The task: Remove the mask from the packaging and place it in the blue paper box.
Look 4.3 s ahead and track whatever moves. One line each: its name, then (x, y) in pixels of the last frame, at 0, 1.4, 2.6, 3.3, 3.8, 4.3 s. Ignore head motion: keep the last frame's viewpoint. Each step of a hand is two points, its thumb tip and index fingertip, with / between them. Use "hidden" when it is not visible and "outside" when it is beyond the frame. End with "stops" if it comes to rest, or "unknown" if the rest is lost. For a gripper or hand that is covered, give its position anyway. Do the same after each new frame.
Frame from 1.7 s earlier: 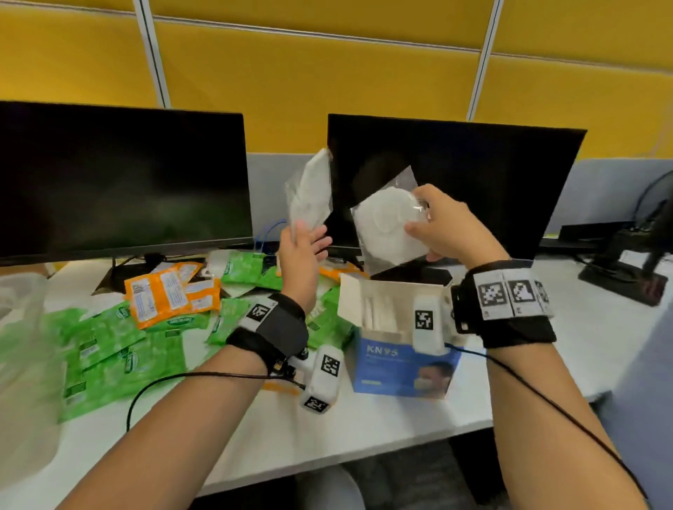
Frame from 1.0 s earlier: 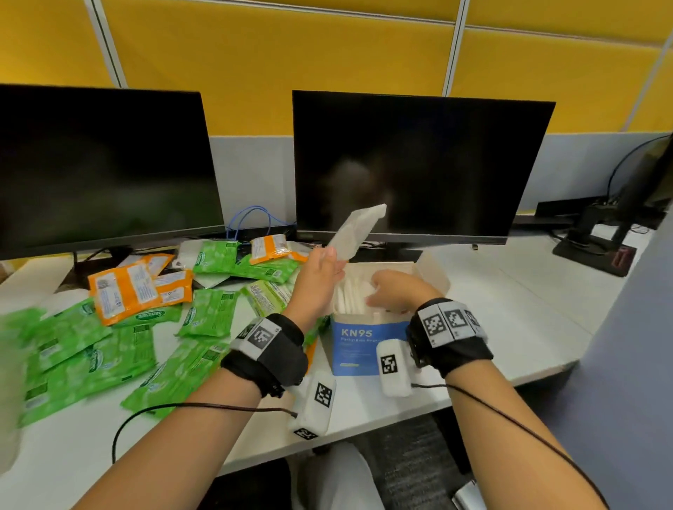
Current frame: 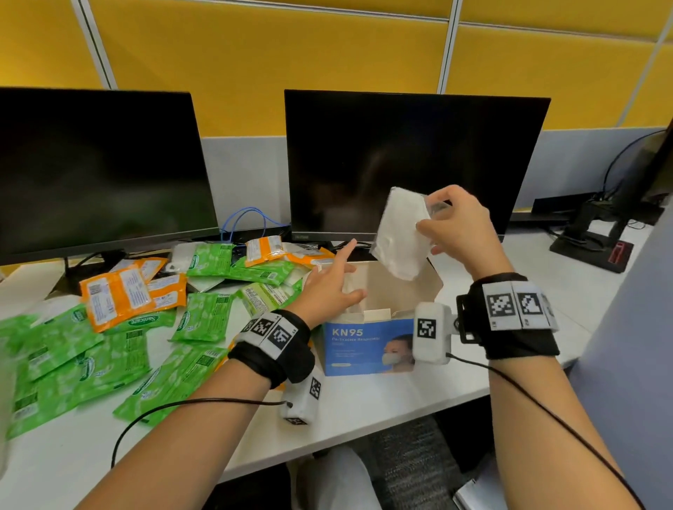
white mask in clear wrapper: (403, 233) (350, 293) hidden hidden hidden hidden
left hand: (365, 290)/(352, 239) (335, 277)/(338, 260) (221, 261)/(225, 278) (90, 307)/(64, 317) (67, 309)/(18, 325) (68, 306)/(26, 328)
right hand: (419, 221)/(428, 196) (348, 270)/(357, 288) (217, 244)/(216, 234) (161, 340)/(167, 324) (194, 289)/(215, 284) (196, 283)/(211, 286)

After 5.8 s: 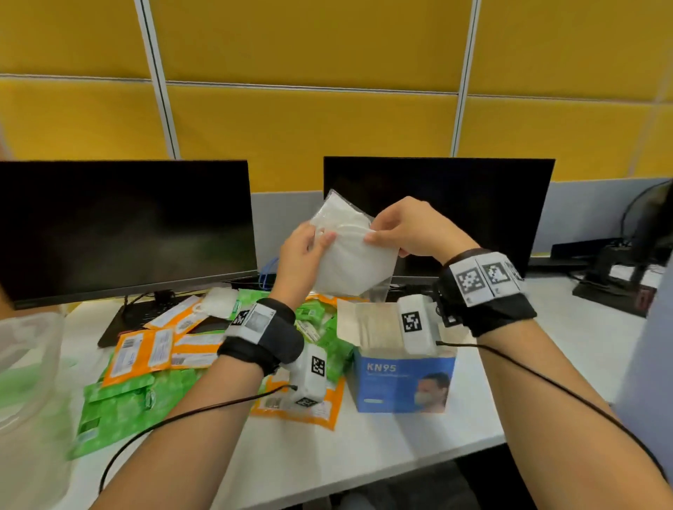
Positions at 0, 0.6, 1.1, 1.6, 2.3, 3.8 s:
white mask in clear wrapper: (339, 237) (368, 274) (338, 277) (386, 291) (392, 280) (382, 335)
white mask in clear wrapper: (368, 273) (415, 315) hidden hidden hidden hidden
left hand: (328, 229)/(332, 240) (379, 299)/(360, 265) (351, 290)/(325, 267) (369, 294)/(372, 279) (395, 312)/(386, 282) (371, 305)/(365, 295)
right hand: (365, 234)/(368, 236) (429, 277)/(422, 279) (412, 307)/(409, 312) (385, 323)/(383, 330) (403, 287)/(404, 283) (369, 315)/(378, 331)

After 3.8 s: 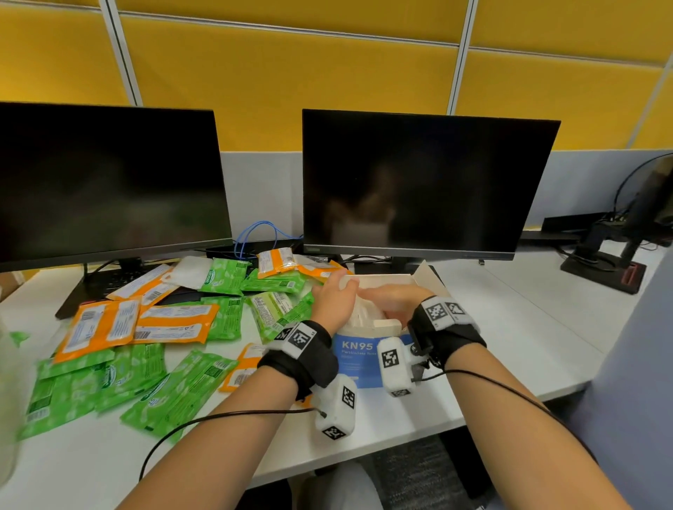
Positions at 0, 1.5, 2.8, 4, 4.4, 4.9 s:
white mask in clear wrapper: (190, 271) (180, 261) (153, 244) (313, 214) (298, 212) (335, 224)
white mask in clear wrapper: hidden hidden (244, 251) (392, 257) (366, 288) hidden
left hand: (352, 278)/(346, 268) (202, 270)/(199, 274) (179, 248)/(180, 249) (336, 253)/(325, 227) (324, 243)/(317, 220) (316, 244)/(317, 225)
right hand: (350, 288)/(359, 305) (275, 290)/(283, 292) (231, 222)/(228, 231) (402, 249)/(407, 188) (373, 275)/(360, 227) (369, 260)/(371, 255)

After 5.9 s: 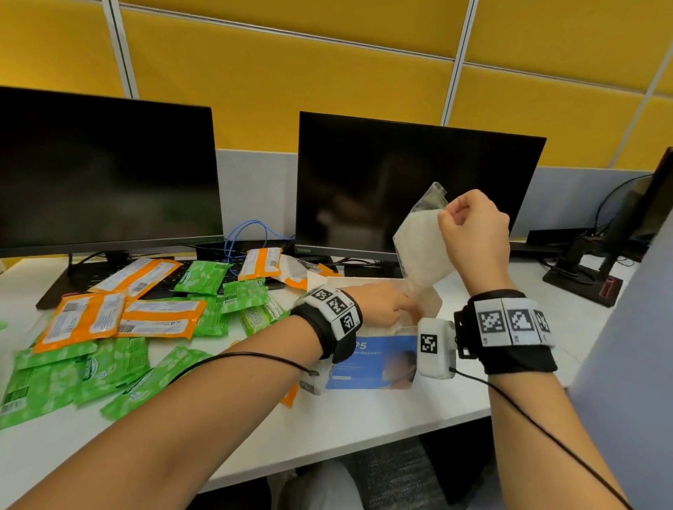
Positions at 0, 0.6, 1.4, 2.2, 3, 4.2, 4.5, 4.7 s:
white mask in clear wrapper: (424, 244) (404, 290) (370, 300) hidden hidden hidden hidden hidden
white mask in clear wrapper: hidden hidden hidden hidden (284, 265) (281, 260) (248, 246) (261, 234)
blue KN95 paper box: (371, 347) (371, 347) (371, 347) (363, 346) (398, 337) stops
green wet wipes pack: (245, 294) (245, 294) (245, 294) (245, 294) (245, 294) (240, 290) (212, 273) (198, 275)
left hand: (395, 312)/(420, 317) (368, 311)/(382, 307) (351, 290)/(358, 271) (346, 289)/(353, 286) (257, 323)/(254, 303) (239, 298)/(237, 285) (200, 271)/(202, 283) (192, 281)/(200, 290)
right hand: (446, 207)/(451, 206) (410, 252)/(405, 256) (380, 298)/(373, 276) (383, 285)/(379, 273) (261, 320)/(261, 306) (255, 269)/(267, 274) (249, 238)/(252, 237) (264, 237)/(268, 223)

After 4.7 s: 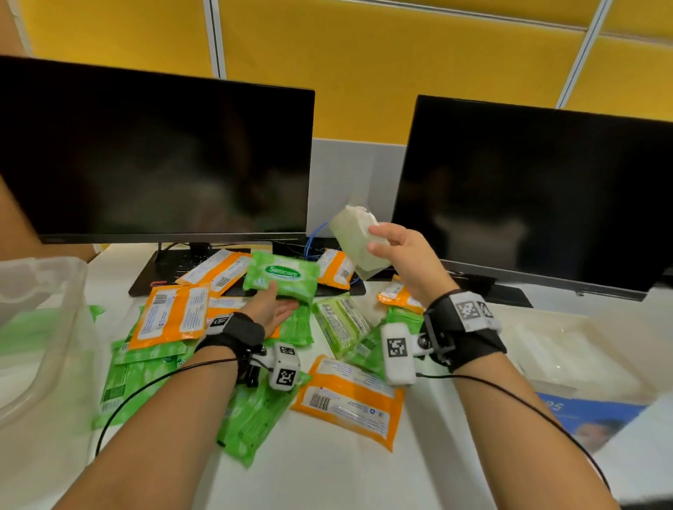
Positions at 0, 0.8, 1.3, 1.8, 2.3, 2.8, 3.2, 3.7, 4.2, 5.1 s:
white mask in clear wrapper: (360, 239) (280, 327) (310, 290) (301, 298) (294, 304) (349, 294) (459, 282) (552, 311) (472, 336) hidden
white mask in clear wrapper: hidden hidden (134, 324) (157, 312) (187, 269) (313, 238) (421, 226) (470, 342) (448, 370) (528, 269)
green wet wipes pack: (282, 276) (305, 281) stops
orange and white wipes pack: (170, 314) (202, 309) (263, 315) (289, 319) stops
left hand: (277, 282)/(281, 291) (225, 349)/(210, 321) (257, 336)/(264, 314) (182, 307)/(131, 321) (175, 257)/(172, 258) (281, 227)/(293, 228) (370, 223)/(368, 217) (462, 273)/(458, 303) (447, 312)/(440, 320) (470, 274)/(452, 240)
right hand: (368, 244)/(370, 227) (303, 336)/(309, 315) (328, 314)/(335, 302) (329, 315)/(335, 303) (322, 313)/(328, 303) (374, 246)/(374, 240) (492, 281)/(496, 235) (596, 291)/(597, 265) (472, 328)/(473, 315) (524, 279)/(563, 235)

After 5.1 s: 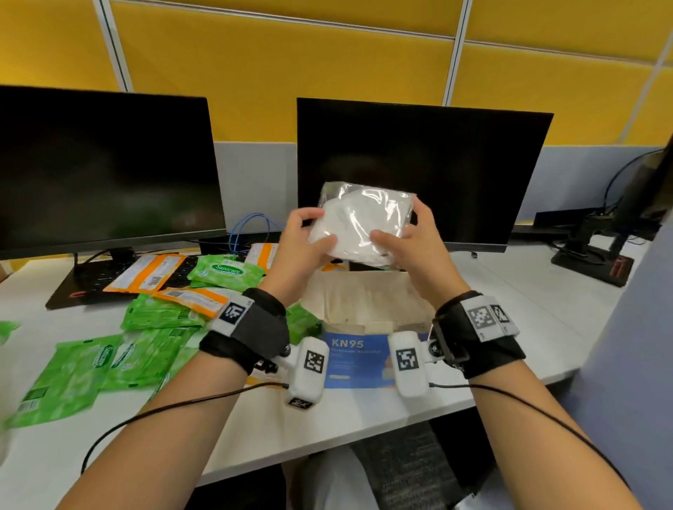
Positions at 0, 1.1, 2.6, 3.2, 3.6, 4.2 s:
white mask in clear wrapper: (361, 223) (356, 302) hidden hidden hidden hidden
left hand: (335, 237)/(321, 212) (349, 285)/(361, 278) (380, 301)/(376, 288) (349, 274)/(358, 267) (347, 285)/(347, 280) (357, 294)/(363, 272)
right hand: (373, 234)/(403, 199) (357, 308)/(350, 289) (403, 288)/(405, 275) (393, 289)/(395, 288) (375, 299)/(378, 290) (369, 305)/(376, 289)

